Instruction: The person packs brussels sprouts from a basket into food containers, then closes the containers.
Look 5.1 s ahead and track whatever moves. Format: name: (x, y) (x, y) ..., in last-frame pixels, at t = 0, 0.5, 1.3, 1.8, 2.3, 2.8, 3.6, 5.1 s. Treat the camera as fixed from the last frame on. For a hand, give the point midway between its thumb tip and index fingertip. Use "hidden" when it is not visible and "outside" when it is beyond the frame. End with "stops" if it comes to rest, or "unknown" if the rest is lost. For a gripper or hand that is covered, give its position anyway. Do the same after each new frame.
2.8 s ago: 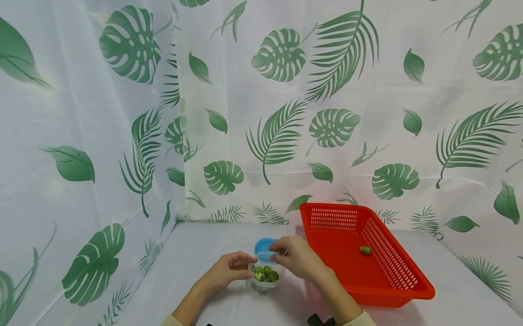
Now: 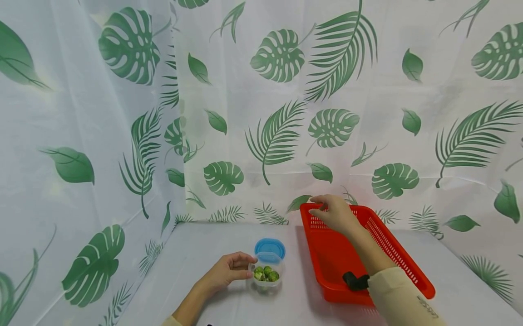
right hand: (318, 206) (324, 206) (331, 208) (338, 212) (342, 215) (346, 218) (350, 223) (361, 240)

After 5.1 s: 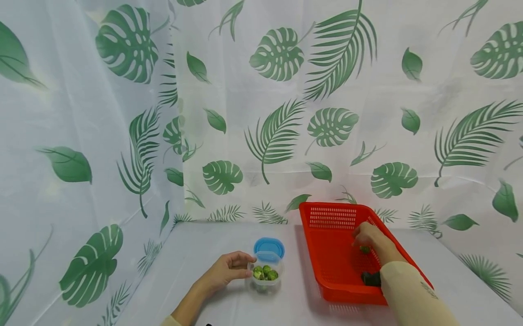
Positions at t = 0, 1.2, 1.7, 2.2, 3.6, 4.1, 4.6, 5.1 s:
green brussels sprout: (364, 249) (361, 252) (359, 256) (358, 257) (347, 231) (343, 224) (338, 213) (332, 204)
right hand: (361, 239) (362, 248) (363, 250) (361, 249) (350, 232) (348, 225) (344, 211) (337, 203)

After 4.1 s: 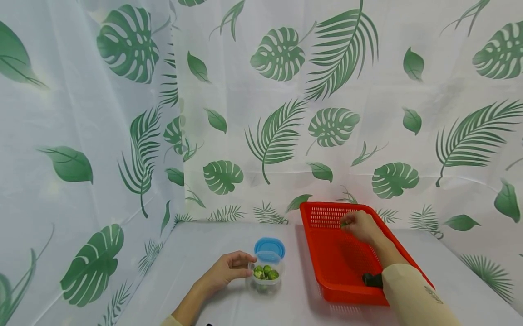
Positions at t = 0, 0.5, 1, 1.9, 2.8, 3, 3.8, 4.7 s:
green brussels sprout: (344, 225) (339, 213) (333, 204) (315, 193) (301, 200) (296, 201) (287, 211) (278, 221)
right hand: (349, 225) (345, 211) (338, 204) (323, 192) (310, 198) (306, 200) (295, 211) (286, 222)

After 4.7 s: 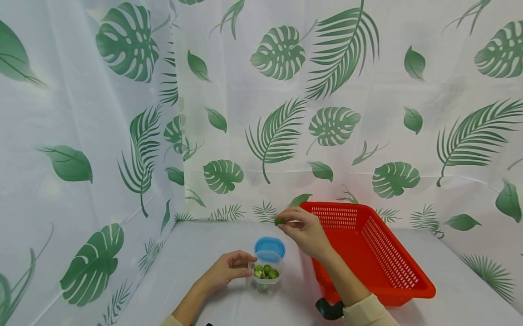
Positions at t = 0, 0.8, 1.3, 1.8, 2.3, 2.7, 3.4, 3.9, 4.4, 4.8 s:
green brussels sprout: (279, 221) (273, 232) (270, 239) (267, 245) (265, 251) (264, 253) (263, 255) (264, 258) (264, 263) (266, 267)
right hand: (287, 222) (280, 231) (277, 238) (275, 245) (272, 252) (270, 255) (269, 254) (271, 257) (271, 262) (272, 265)

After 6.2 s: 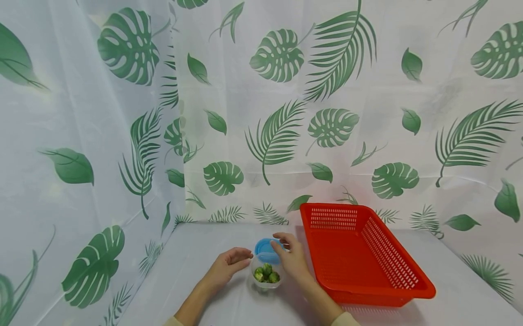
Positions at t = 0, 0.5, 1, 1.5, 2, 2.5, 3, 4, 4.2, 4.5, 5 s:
blue plastic lid: (269, 251) (269, 251) (269, 251) (270, 250) (269, 247) (266, 240) (268, 235) (266, 237) (268, 240) (267, 247) (269, 253)
left hand: (260, 256) (259, 252) (261, 245) (264, 246) (265, 246) (263, 238) (264, 233) (263, 235) (264, 238) (264, 244) (265, 250)
right hand: (281, 239) (289, 236) (289, 242) (288, 247) (288, 245) (288, 239) (289, 235) (287, 233) (287, 234) (287, 237) (286, 239)

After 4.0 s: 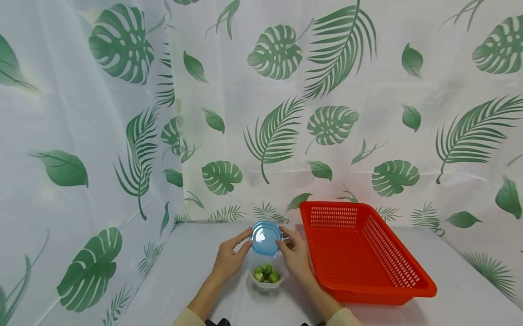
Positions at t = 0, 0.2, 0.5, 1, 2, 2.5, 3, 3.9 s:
blue plastic lid: (266, 237) (267, 240) (267, 247) (269, 253) (268, 260) (267, 264) (267, 268) (267, 270)
left hand: (263, 235) (263, 237) (263, 243) (265, 249) (263, 256) (262, 259) stops
right hand: (287, 232) (286, 233) (286, 236) (286, 239) (284, 244) (282, 248) (282, 250) (274, 254)

